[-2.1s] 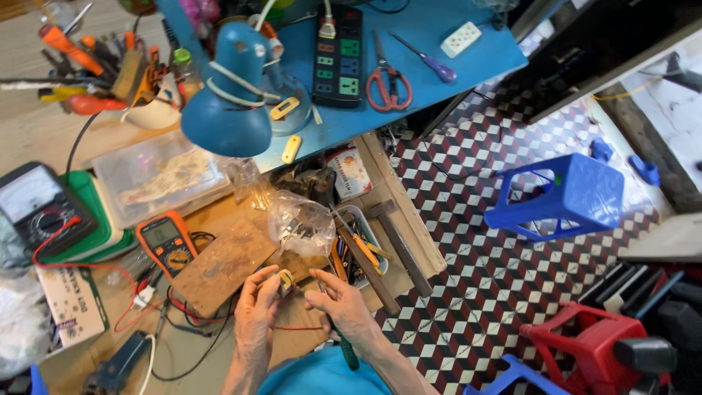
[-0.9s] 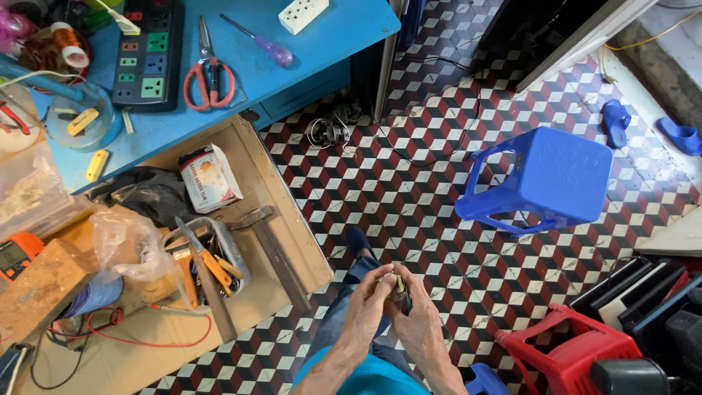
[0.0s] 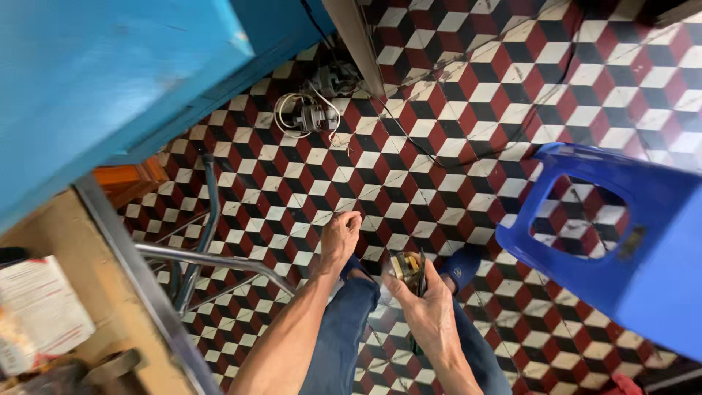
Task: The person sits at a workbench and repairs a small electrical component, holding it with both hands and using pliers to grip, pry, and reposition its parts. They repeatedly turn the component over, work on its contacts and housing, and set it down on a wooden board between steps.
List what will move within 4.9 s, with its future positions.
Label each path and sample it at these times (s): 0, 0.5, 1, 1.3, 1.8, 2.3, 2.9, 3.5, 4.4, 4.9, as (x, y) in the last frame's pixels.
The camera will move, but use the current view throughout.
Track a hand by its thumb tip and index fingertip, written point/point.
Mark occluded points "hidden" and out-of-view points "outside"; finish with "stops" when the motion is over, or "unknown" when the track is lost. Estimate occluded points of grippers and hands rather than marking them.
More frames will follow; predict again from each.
small yellow transformer: (406, 267) (404, 277) (395, 261) (430, 262) (466, 357) (257, 388) outside outside outside outside
green-handled knife tool: (420, 298) (420, 289) (410, 268) (443, 275) (498, 367) (282, 394) outside outside outside outside
left hand: (369, 203)/(364, 198) (373, 169)/(358, 142) (371, 154)/(361, 136) (375, 194)/(374, 190) (274, 348)/(284, 315) outside outside outside outside outside
right hand: (387, 277)/(399, 263) (385, 283)/(400, 262) (380, 265)/(393, 250) (411, 261)/(421, 248) (416, 346)/(427, 314) outside/(249, 363) outside outside outside outside

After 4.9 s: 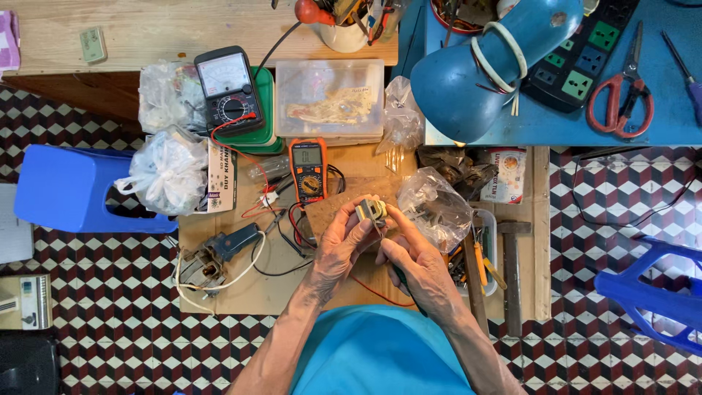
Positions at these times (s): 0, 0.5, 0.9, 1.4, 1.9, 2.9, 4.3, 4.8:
small yellow transformer: (371, 211) (367, 211) (364, 217) (364, 221) (364, 224) (364, 222) (395, 235) (384, 230)
green-handled knife tool: (398, 271) (388, 251) (382, 242) (390, 251) (380, 253) (399, 284) (427, 295) (438, 282)
left hand: (365, 222)/(371, 199) (358, 221)/(366, 204) (353, 220)/(364, 210) (349, 221)/(363, 212) (347, 220)/(365, 222) (344, 222)/(364, 219) (392, 228)/(397, 239) (381, 229)/(383, 225)
right hand: (389, 245)/(390, 208) (382, 243)/(381, 213) (375, 243)/(375, 210) (374, 248)/(375, 214) (372, 253)/(372, 216) (385, 249)/(376, 230) (423, 259)/(412, 238) (445, 251)/(437, 228)

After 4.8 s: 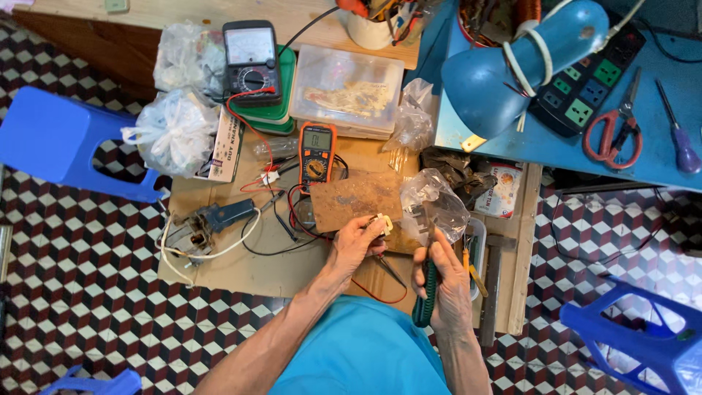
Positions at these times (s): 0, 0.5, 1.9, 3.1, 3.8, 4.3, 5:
small yellow transformer: (382, 225) (376, 214) (362, 216) (365, 221) stops
green-handled knife tool: (428, 280) (436, 264) (378, 265) (366, 250) (374, 268) (373, 268) (369, 254)
left hand: (380, 222)/(381, 221) (359, 214)/(377, 210) (346, 211)/(365, 203) (347, 211)/(366, 209) (350, 215)/(367, 217) stops
right hand: (438, 251)/(432, 230) (441, 229)/(438, 212) (372, 256)/(372, 224) (367, 258)/(369, 232) (372, 253)/(375, 220) (369, 255)/(373, 223) (366, 257)/(376, 225)

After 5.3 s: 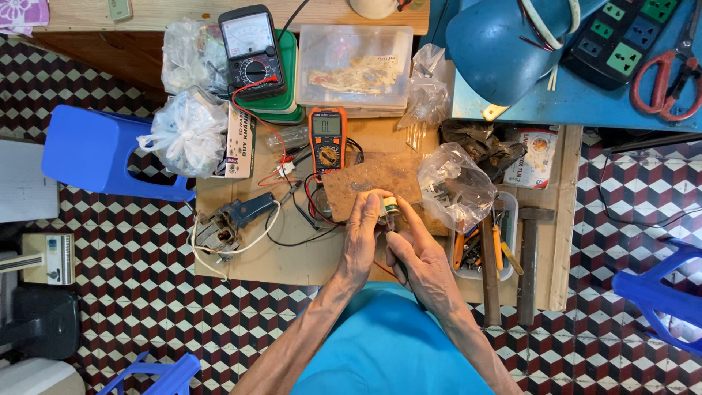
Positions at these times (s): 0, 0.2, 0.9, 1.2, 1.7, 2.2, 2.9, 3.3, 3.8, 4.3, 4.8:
small yellow transformer: (388, 205) (387, 208) (381, 205) (379, 205) (380, 207) (380, 206) (380, 205) (381, 203) (383, 179) (371, 189) (377, 196)
green-handled knife tool: (398, 257) (395, 247) (390, 235) (384, 237) (385, 237) (387, 240) (393, 249) (391, 239) (423, 259) (416, 254) (402, 228)
left hand: (368, 200)/(389, 200) (367, 198)/(390, 200) (357, 197)/(382, 196) (355, 196)/(382, 193) (356, 196)/(382, 192) (358, 195)/(383, 191) (361, 198)/(381, 197) (362, 199)/(380, 200) (381, 171)/(381, 169) (374, 196)/(362, 187) (376, 209)/(363, 197)
right hand: (392, 239)/(401, 201) (390, 240)/(399, 200) (385, 236)/(397, 196) (383, 245)/(396, 200) (383, 243)/(395, 200) (384, 242)/(395, 200) (387, 237)/(391, 201) (385, 238)/(394, 199) (407, 218)/(408, 197) (402, 214)/(403, 197) (384, 211)/(396, 187)

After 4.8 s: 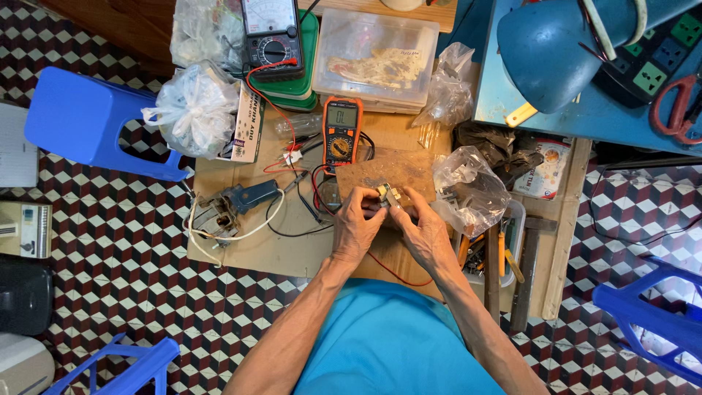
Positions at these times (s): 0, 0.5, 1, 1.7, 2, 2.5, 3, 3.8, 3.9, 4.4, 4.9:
small yellow transformer: (388, 195) (385, 200) (372, 203) stops
green-handled knife tool: (411, 230) (432, 260) (400, 231) (382, 233) stops
left hand: (385, 209)/(374, 195) (390, 206)/(384, 191) (375, 200)/(360, 196) (370, 207)/(358, 205) stops
right hand: (395, 211)/(407, 188) (416, 222)/(418, 211) (393, 227)/(394, 230) (379, 238)/(383, 239) (383, 236)/(386, 240) (380, 236)/(384, 240) (378, 232)/(383, 237) (378, 226)/(380, 231) (376, 227)/(380, 233) stops

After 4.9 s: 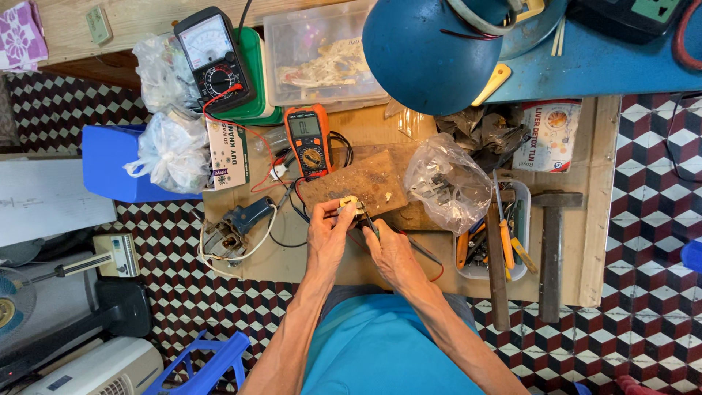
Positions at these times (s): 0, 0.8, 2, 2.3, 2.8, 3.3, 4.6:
small yellow transformer: (352, 206) (353, 205) (352, 181) (354, 181) (365, 184) (370, 189) (373, 187)
green-handled knife tool: (374, 229) (375, 231) (413, 239) (432, 238) (398, 236) (393, 245) (395, 244)
left hand: (349, 207)/(344, 203) (350, 207)/(342, 200) (349, 180)/(350, 167) (369, 192)/(346, 166) (366, 197)/(360, 171) (370, 200)/(367, 173) (371, 201)/(370, 173)
right hand: (364, 232)/(371, 234) (367, 230)/(374, 238) (396, 220)/(399, 226) (426, 206)/(417, 208) (390, 210)/(387, 186) (388, 217)/(391, 193) (391, 215)/(393, 192)

